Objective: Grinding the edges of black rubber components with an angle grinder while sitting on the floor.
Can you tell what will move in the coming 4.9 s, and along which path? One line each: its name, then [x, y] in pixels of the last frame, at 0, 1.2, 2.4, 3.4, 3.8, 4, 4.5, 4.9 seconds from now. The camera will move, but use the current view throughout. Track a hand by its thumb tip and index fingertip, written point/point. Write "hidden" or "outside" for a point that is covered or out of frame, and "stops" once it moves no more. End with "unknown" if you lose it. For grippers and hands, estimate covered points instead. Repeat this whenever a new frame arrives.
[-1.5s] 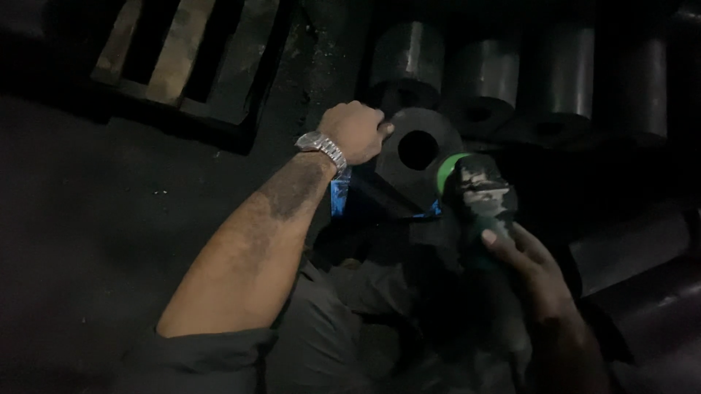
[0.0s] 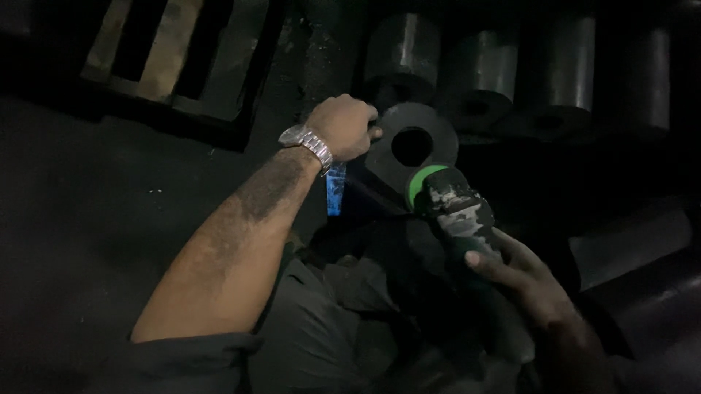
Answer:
angle grinder with green disc: [471, 241] [476, 230] [507, 248] [451, 256] [475, 257] [456, 267] [522, 267] [483, 262]
black D-shaped rubber block with hole: [410, 156] [411, 161] [409, 178] [409, 176] [411, 175] [410, 175] [406, 171] [401, 175]
left hand: [378, 137]/[365, 133] [361, 120]/[366, 120] [412, 149]/[410, 120] [387, 140]/[366, 136] [387, 141]/[365, 140] [386, 140]/[364, 134] [397, 163]/[358, 118] [399, 160]/[383, 114]
right hand: [506, 283]/[481, 248] [509, 276]/[476, 225] [511, 258]/[517, 241] [474, 298]/[459, 266] [506, 315]/[478, 273] [500, 330]/[471, 284] [539, 273]/[545, 263] [491, 310]/[480, 279]

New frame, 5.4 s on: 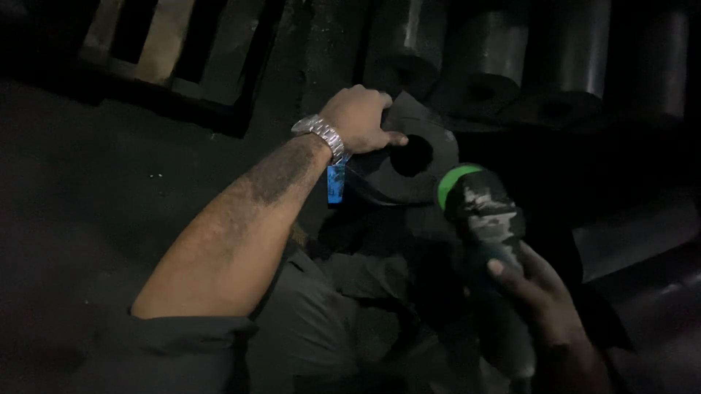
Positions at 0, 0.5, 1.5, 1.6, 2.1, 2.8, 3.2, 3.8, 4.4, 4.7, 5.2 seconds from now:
angle grinder with green disc: [493, 250] [489, 251] [460, 235] [477, 229] [497, 239] [462, 249] [502, 241] [447, 248] [437, 239] [460, 241] [472, 241]
left hand: [404, 145]/[381, 114] [401, 142]/[379, 104] [396, 131]/[383, 110] [397, 132]/[385, 110] [394, 151]/[384, 113] [406, 122]/[397, 109] [389, 144]/[397, 105] [408, 116]/[408, 98] [388, 81]/[380, 79] [383, 71]/[375, 71] [386, 55]/[375, 56]
right hand: [494, 290]/[493, 257] [499, 276]/[493, 249] [505, 274]/[480, 236] [499, 249]/[494, 223] [500, 249]/[512, 232] [485, 295]/[478, 257] [514, 256]/[526, 238] [469, 289]/[465, 252] [433, 246]/[455, 223] [467, 280]/[469, 243] [495, 281]/[477, 253]

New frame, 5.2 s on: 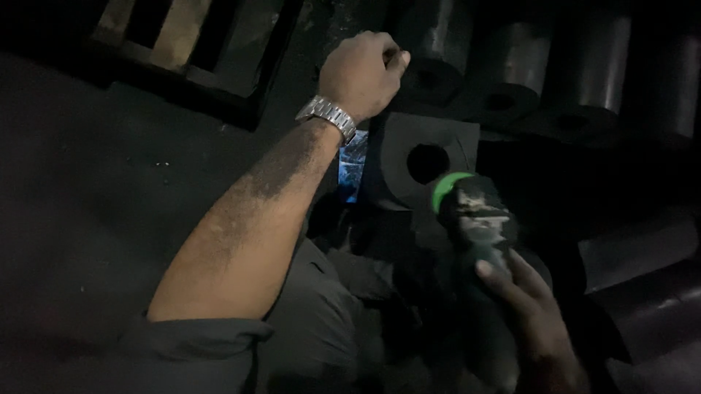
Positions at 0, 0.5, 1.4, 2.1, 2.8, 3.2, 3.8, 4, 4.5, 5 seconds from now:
angle grinder with green disc: [482, 252] [495, 258] [507, 256] [517, 250] [476, 255] [558, 253] [529, 252] [525, 252] [526, 253] [529, 260]
black D-shaped rubber block with hole: [425, 165] [425, 165] [412, 175] [412, 174] [415, 171] [415, 172] [421, 181] [424, 186] stops
left hand: [406, 57]/[393, 57] [408, 75]/[390, 80] [408, 150]/[416, 98] [398, 157]/[395, 117] [401, 155]/[402, 115] [394, 167]/[391, 124] [470, 188]/[454, 165] [520, 311]/[480, 278] [520, 301]/[507, 288] [522, 312]/[516, 282]
right hand: [505, 294]/[486, 265] [519, 288]/[518, 267] [523, 289]/[521, 258] [518, 284]/[513, 250] [492, 267]/[505, 245] [571, 284]/[572, 253] [546, 287]/[542, 257] [543, 260]/[532, 238] [525, 265]/[532, 243] [525, 274]/[524, 267]

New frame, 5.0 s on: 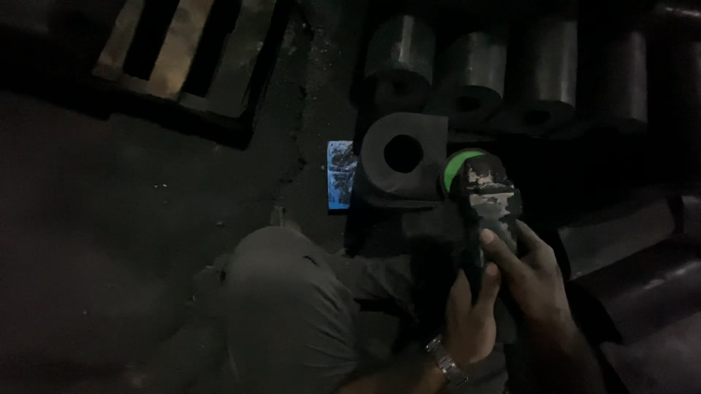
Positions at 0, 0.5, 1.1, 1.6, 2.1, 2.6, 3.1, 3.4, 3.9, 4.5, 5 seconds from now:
angle grinder with green disc: [490, 228] [479, 228] [487, 228] [467, 235] [468, 240] [485, 239] [486, 241] [461, 239] [469, 239] [485, 246] [505, 242]
left hand: [486, 267]/[480, 249] [483, 279]/[477, 263] [478, 265]/[466, 272] [477, 275]/[463, 287] [477, 282]/[460, 294] [489, 276]/[472, 298] [492, 278]/[469, 301] [476, 287]/[463, 303] [476, 286]/[465, 302] [486, 283]/[466, 297] [501, 275]/[489, 288]
right hand: [487, 240]/[486, 236] [476, 240]/[476, 230] [481, 238]/[485, 227] [465, 244]/[468, 238] [478, 272]/[473, 240] [478, 250]/[477, 244] [489, 273]/[487, 245] [465, 259]/[471, 238] [481, 277]/[467, 248] [484, 271]/[485, 247] [505, 247]/[504, 245]

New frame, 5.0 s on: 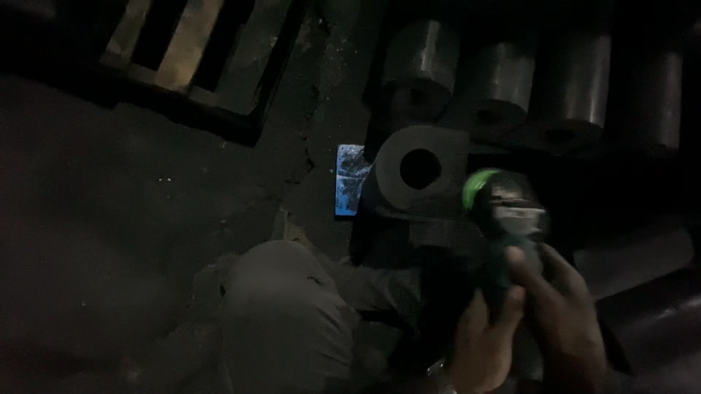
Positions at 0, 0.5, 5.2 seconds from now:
angle grinder with green disc: [513, 246] [534, 224] [478, 241]
left hand: [509, 281]/[493, 292] [539, 278]/[523, 295] unknown
right hand: [514, 251]/[510, 249] [532, 262]/[530, 233] [475, 270]/[482, 237]

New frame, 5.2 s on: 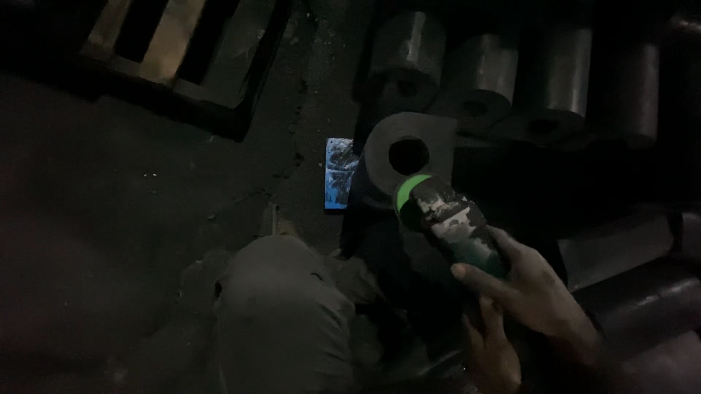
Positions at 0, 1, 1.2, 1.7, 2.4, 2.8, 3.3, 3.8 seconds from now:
angle grinder with green disc: [469, 243] [453, 233] [495, 234] [488, 232] [554, 232] [539, 247] [491, 228] [482, 236]
black D-shaped rubber block with hole: [406, 161] [406, 161] [406, 161] [406, 161] [406, 161] [391, 165] stops
right hand: [466, 272]/[472, 239] [449, 259]/[453, 220] [480, 257]/[493, 227] [474, 249]/[489, 228] [545, 238]/[545, 234] [530, 263]/[547, 244] [479, 248]/[500, 220] [469, 260]/[479, 233]

